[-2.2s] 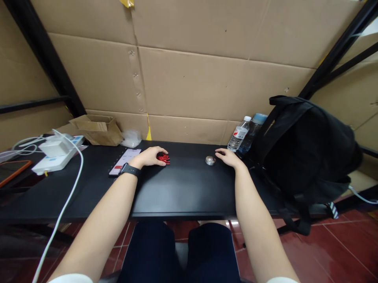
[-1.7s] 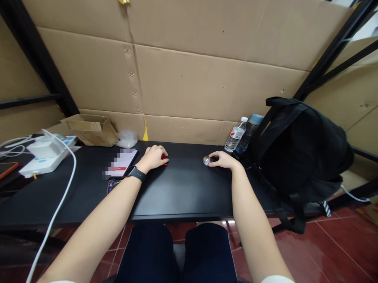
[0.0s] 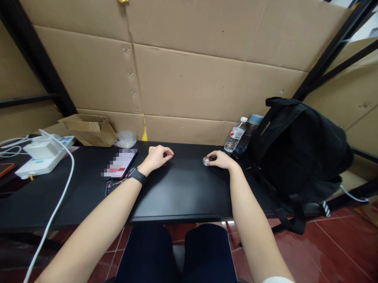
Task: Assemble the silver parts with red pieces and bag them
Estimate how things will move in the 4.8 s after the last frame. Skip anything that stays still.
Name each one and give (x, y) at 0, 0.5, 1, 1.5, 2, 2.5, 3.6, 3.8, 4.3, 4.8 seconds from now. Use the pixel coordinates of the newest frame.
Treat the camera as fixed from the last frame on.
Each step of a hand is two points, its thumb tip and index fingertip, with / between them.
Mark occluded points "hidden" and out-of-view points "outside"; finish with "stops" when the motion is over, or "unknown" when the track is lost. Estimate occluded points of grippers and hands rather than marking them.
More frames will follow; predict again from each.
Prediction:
silver metal disc: (206, 160) (204, 152) (185, 151) (183, 151) (184, 154) (183, 155) (185, 162) stops
silver metal disc: hidden hidden hidden hidden hidden hidden (206, 160) (206, 160) (207, 161) (197, 149)
small red piece: (171, 156) (172, 152) (179, 153) (179, 151) (183, 155) hidden (188, 157) stops
left hand: (171, 156)/(172, 156) (173, 153)/(173, 153) (180, 152)/(180, 153) (180, 152)/(181, 152) (182, 154)/(183, 156) (185, 159)/(186, 155) (169, 159)/(168, 163) (171, 154)/(171, 157) (171, 158)/(173, 159) (177, 155)/(177, 155)
right hand: (208, 165)/(206, 158) (203, 157)/(204, 150) (183, 158)/(183, 148) (182, 159)/(182, 148) (185, 155)/(185, 157) (185, 156)/(187, 160) (208, 165)/(205, 158) (208, 165)/(205, 158) (208, 164)/(205, 158) (196, 155)/(196, 147)

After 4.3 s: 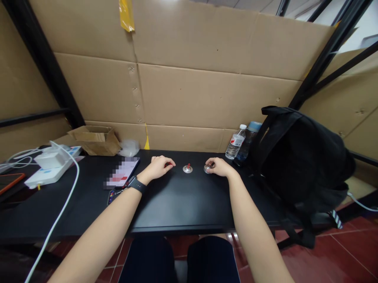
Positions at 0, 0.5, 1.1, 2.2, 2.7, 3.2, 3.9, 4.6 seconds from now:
silver metal disc: (188, 169) (188, 169) (188, 169) (188, 169) (188, 169) (188, 169) (188, 169) (179, 172)
silver metal disc: (208, 168) (197, 157) (184, 160) (187, 168) (189, 169) (186, 169) (188, 168) (189, 172)
small red piece: (173, 165) (177, 162) (181, 160) hidden hidden hidden hidden hidden
small clear plastic bag: hidden hidden hidden hidden hidden (128, 145) (176, 154) (176, 155)
left hand: (172, 166)/(174, 167) (178, 163)/(178, 163) (180, 160)/(181, 161) (173, 164)/(173, 159) (135, 155)/(129, 152) (129, 149)/(122, 145) (185, 169)/(185, 167) (184, 172)/(182, 175)
right hand: (209, 172)/(206, 166) (197, 162)/(197, 155) (181, 166)/(185, 159) (186, 170)/(187, 173) (186, 171)/(185, 170) (189, 169)/(187, 168) (191, 169)/(186, 166) (192, 169)/(192, 171)

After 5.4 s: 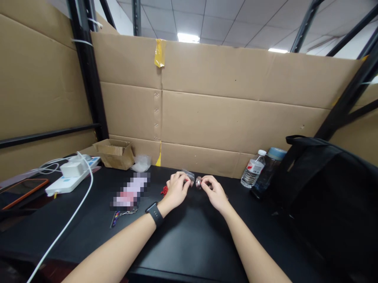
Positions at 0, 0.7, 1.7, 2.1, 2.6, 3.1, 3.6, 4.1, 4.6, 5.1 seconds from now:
silver metal disc: (190, 182) (194, 187) (206, 184) (206, 184) (205, 191) (205, 192) (209, 191) (209, 193) stops
silver metal disc: (198, 182) (196, 187) (207, 183) (209, 184) (208, 190) (208, 191) (212, 190) (211, 191) stops
small clear plastic bag: (188, 177) (188, 176) (186, 177) (190, 184) (194, 189) (194, 191) (192, 201) (195, 196) (192, 188) (194, 188)
left hand: (189, 182)/(190, 184) (193, 183)/(193, 186) (187, 191)/(190, 187) (189, 194)/(193, 191) (190, 202)/(197, 198) (194, 199)/(194, 189) (193, 203)/(192, 203) (190, 199)/(201, 203) (193, 201)/(197, 204) (197, 209)/(203, 205)
right hand: (202, 183)/(202, 187) (198, 186)/(198, 177) (203, 185)/(203, 175) (202, 187)/(202, 177) (204, 196)/(203, 186) (203, 198)/(203, 189) (207, 197)/(207, 188) (207, 200)/(206, 190) (206, 199)/(205, 191) (206, 201)/(206, 194)

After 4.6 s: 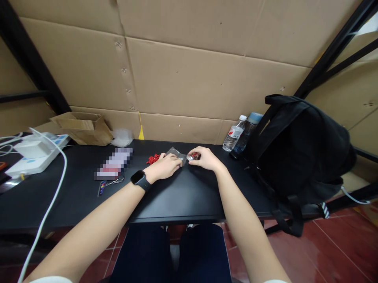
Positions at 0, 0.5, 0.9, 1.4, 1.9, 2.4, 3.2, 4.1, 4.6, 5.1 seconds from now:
small clear plastic bag: (177, 156) (179, 155) (181, 158) (181, 161) (182, 162) (182, 158) (182, 159) (150, 143) stops
left hand: (179, 166)/(183, 168) (182, 172)/(188, 168) (181, 178)/(188, 173) (179, 178)/(187, 174) (171, 167)/(179, 162) (174, 159)/(174, 160) (174, 159)/(178, 159) (145, 144)/(146, 139) (157, 147)/(156, 144) (158, 149)/(158, 148)
right hand: (190, 163)/(189, 157) (191, 164)/(191, 159) (188, 169)/(188, 160) (187, 161)/(188, 155) (185, 158)/(183, 153) (188, 159)/(187, 160) (187, 164)/(178, 157) (187, 154)/(185, 149) (187, 157)/(184, 154) (186, 160)/(183, 158)

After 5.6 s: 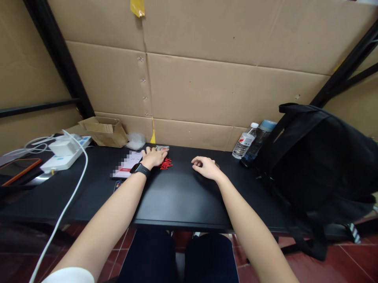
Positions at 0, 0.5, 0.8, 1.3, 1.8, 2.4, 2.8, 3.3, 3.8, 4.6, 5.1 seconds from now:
silver metal disc: hidden hidden hidden hidden hidden hidden hidden hidden (214, 167) (210, 157) (188, 158)
small clear plastic bag: hidden hidden hidden hidden (137, 144) (152, 136) (196, 158) stops
left hand: (167, 152)/(167, 150) (169, 153)/(167, 152) (168, 152)/(165, 149) (167, 150)/(163, 149) (136, 150)/(138, 146) (150, 140)/(153, 136) (189, 170)/(198, 167) (168, 157)/(172, 154) (173, 164)/(172, 166) (187, 166)/(188, 165) (187, 157)/(187, 158)
right hand: (194, 167)/(192, 165) (193, 170)/(191, 167) (193, 170)/(192, 168) (194, 169)/(191, 167) (194, 170)/(191, 168) (196, 168)/(194, 166) (203, 162)/(200, 152) (209, 165)/(209, 156) (213, 169)/(211, 162) (211, 162)/(210, 153) (187, 166)/(190, 155)

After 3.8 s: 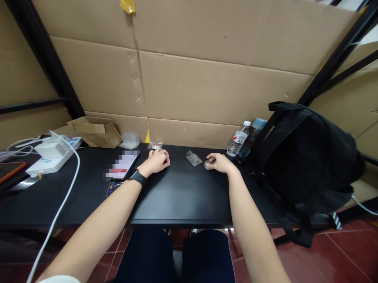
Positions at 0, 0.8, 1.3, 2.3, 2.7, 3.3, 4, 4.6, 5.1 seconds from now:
silver metal disc: (209, 164) (205, 155) (183, 156) (184, 158) (187, 159) (189, 161) (189, 169) (189, 177) (189, 177)
small red piece: hidden (181, 162) (180, 156) (183, 157) (184, 159) (184, 163) (191, 165) (189, 174) (189, 174)
left hand: (168, 163)/(168, 165) (183, 164)/(183, 164) (182, 156)/(182, 157) (183, 159)/(183, 160) (184, 161)/(185, 162) (187, 168)/(187, 160) (183, 171)/(185, 164) (176, 163)/(179, 159) (158, 164)/(162, 161)
right hand: (208, 167)/(206, 160) (205, 160)/(205, 151) (182, 164)/(184, 153) (186, 159)/(185, 160) (187, 163)/(186, 164) (188, 163)/(188, 164) (191, 168)/(192, 168) (195, 162)/(194, 154) (196, 165)/(192, 166)

